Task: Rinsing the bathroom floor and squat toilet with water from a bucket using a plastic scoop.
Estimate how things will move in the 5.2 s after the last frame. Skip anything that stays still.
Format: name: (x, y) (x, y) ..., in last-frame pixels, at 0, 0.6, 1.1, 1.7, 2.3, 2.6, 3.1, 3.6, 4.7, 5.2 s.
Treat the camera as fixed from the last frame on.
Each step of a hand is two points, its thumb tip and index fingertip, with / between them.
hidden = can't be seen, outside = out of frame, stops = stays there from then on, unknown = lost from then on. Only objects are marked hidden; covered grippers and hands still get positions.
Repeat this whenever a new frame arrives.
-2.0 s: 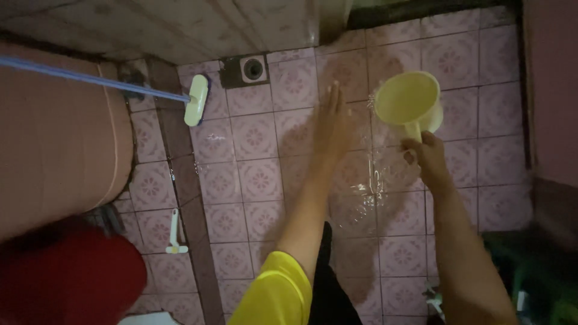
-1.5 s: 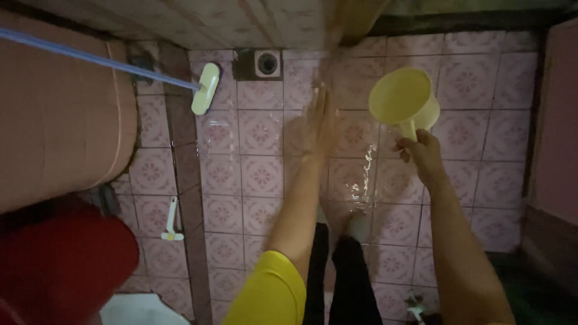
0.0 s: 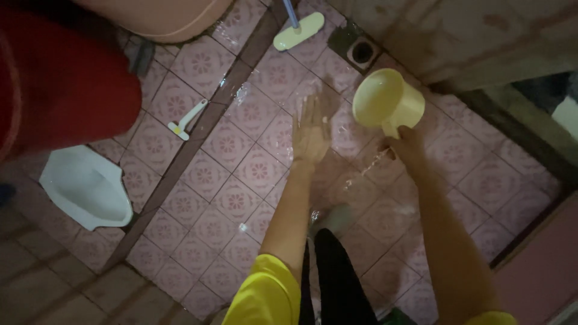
pale yellow plastic scoop: (388, 102) (316, 90) (315, 48) outside outside outside outside outside (130, 77) (115, 106)
left hand: (326, 118)/(315, 96) (277, 97)/(265, 75) (259, 81)/(248, 53) (247, 35)/(227, 6) (222, 26)/outside (140, 27)/outside outside outside (44, 141)/(31, 137) (45, 138)/(35, 133)
right hand: (384, 139)/(385, 140) (322, 123)/(328, 121) (315, 83)/(320, 81) (320, 19)/outside (310, 5)/outside outside (64, 67)/(47, 49) outside (148, 99)/(151, 93) (122, 117)/(127, 112)

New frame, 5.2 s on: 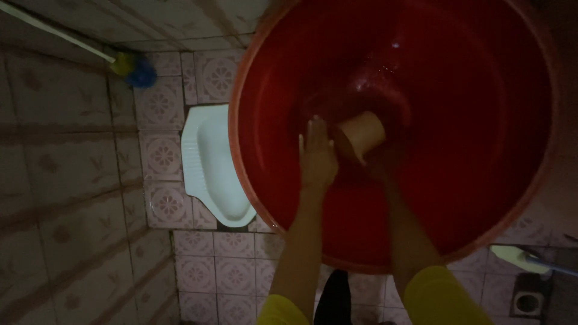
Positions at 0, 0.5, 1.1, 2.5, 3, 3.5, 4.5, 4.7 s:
pale yellow plastic scoop: (360, 135) (340, 115) (521, 162) (544, 324) outside outside outside outside
floor brush with long blue handle: (520, 259) (520, 259) (520, 259) (520, 259) (520, 259) (520, 259) (525, 276) (527, 283)
left hand: (330, 141)/(321, 119) (322, 142)/(311, 119) (430, 196)/(422, 155) (505, 293)/(528, 273) outside outside outside outside
right hand: (359, 155)/(358, 146) (356, 151)/(356, 144) (519, 241)/(515, 216) outside outside outside outside outside

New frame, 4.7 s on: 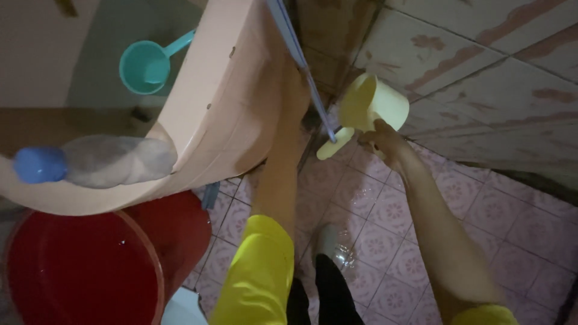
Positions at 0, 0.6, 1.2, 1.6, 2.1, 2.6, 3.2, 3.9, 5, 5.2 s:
pale yellow plastic scoop: (374, 105) (379, 105) (383, 113) (388, 94) (383, 93) (372, 100) (353, 97) (284, 122) (113, 224) (139, 217)
floor brush with long blue handle: (335, 143) (329, 135) (323, 132) (325, 129) (331, 143) (324, 135) stops
left hand: (306, 65)/(296, 59) (306, 77)/(301, 72) (309, 82)/(304, 81) (308, 83)/(304, 85) (307, 70)/(303, 73) (298, 76)/(294, 80) (273, 84)/(266, 75) (234, 158)/(221, 139) (101, 270)/(87, 266) (108, 268)/(95, 265)
right hand: (362, 136)/(361, 124) (368, 137)/(377, 123) (367, 150)/(368, 139) (367, 140)/(372, 120) (364, 147)/(369, 133) (359, 153)/(360, 138) (341, 149)/(345, 133) (290, 174)/(290, 159) (132, 242)/(138, 231) (149, 232)/(157, 223)

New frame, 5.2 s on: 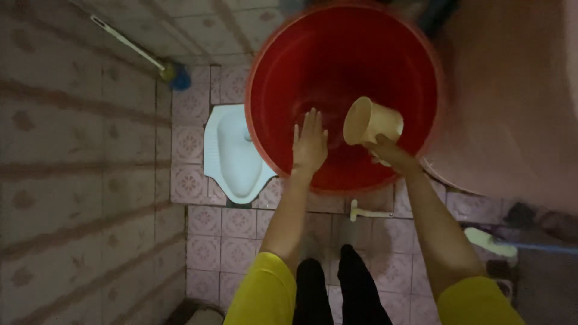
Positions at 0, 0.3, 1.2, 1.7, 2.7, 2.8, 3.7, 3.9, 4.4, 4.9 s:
pale yellow plastic scoop: (373, 123) (362, 118) (326, 138) (307, 122) (356, 222) (361, 230) (443, 315) outside outside outside
left hand: (324, 131)/(317, 111) (313, 127)/(305, 110) (299, 124)/(290, 112) (289, 122)/(278, 102) (334, 231)/(325, 204) (342, 245)/(336, 219) (434, 319)/(437, 295) outside outside outside
right hand: (364, 144)/(368, 143) (356, 139)/(358, 137) (341, 153)/(338, 148) (326, 149)/(326, 144) (377, 272)/(372, 261) (380, 280)/(378, 270) outside outside outside outside

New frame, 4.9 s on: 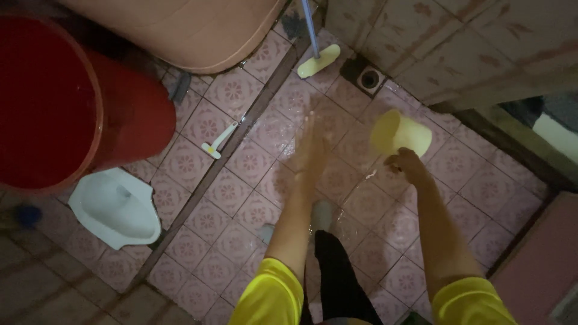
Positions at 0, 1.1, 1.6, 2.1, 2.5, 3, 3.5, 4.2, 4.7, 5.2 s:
pale yellow plastic scoop: (400, 135) (242, 151) (202, 109) (141, 48) (84, 26) (48, 46) (129, 84) (149, 111) (89, 114) (53, 85)
left hand: (327, 138)/(315, 117) (189, 197)/(171, 187) (153, 173)/(134, 168) (135, 163)/(112, 160) (95, 148)/(69, 144) (44, 123)/(27, 118) (66, 117)/(52, 113) (77, 121)/(64, 117) (61, 124)/(42, 119) (42, 112)/(20, 106)
right hand: (388, 158)/(391, 158) (259, 171)/(258, 161) (220, 139)/(222, 133) (194, 93)/(186, 88) (143, 84)/(144, 76) (96, 86)/(92, 78) (145, 100)/(141, 90) (151, 109)/(158, 106) (112, 119)/(115, 115) (91, 100)/(93, 94)

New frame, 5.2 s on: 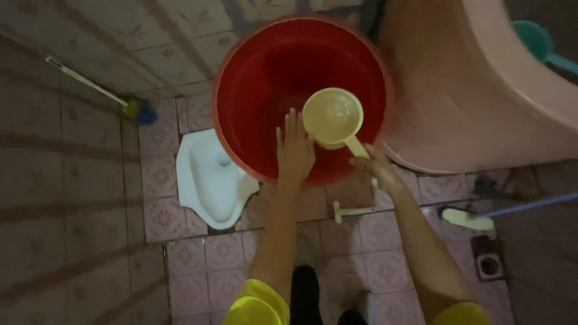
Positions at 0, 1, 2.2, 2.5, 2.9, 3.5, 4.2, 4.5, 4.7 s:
pale yellow plastic scoop: (333, 118) (448, 231) (346, 216) (373, 222) (433, 224) (507, 197) (496, 161) (441, 130) (392, 116)
left hand: (309, 135)/(298, 114) (380, 234)/(368, 211) (289, 260)/(273, 242) (315, 261)/(298, 242) (371, 265)/(354, 241) (411, 272)/(395, 242) (408, 245)/(383, 208) (366, 189)/(343, 154) (340, 154)/(320, 124)
right hand: (351, 161)/(351, 151) (450, 251)/(443, 250) (352, 252)/(353, 231) (375, 259)/(374, 245) (424, 262)/(426, 252) (491, 257)/(489, 234) (478, 233)/(480, 203) (441, 194)/(438, 170) (398, 170)/(391, 149)

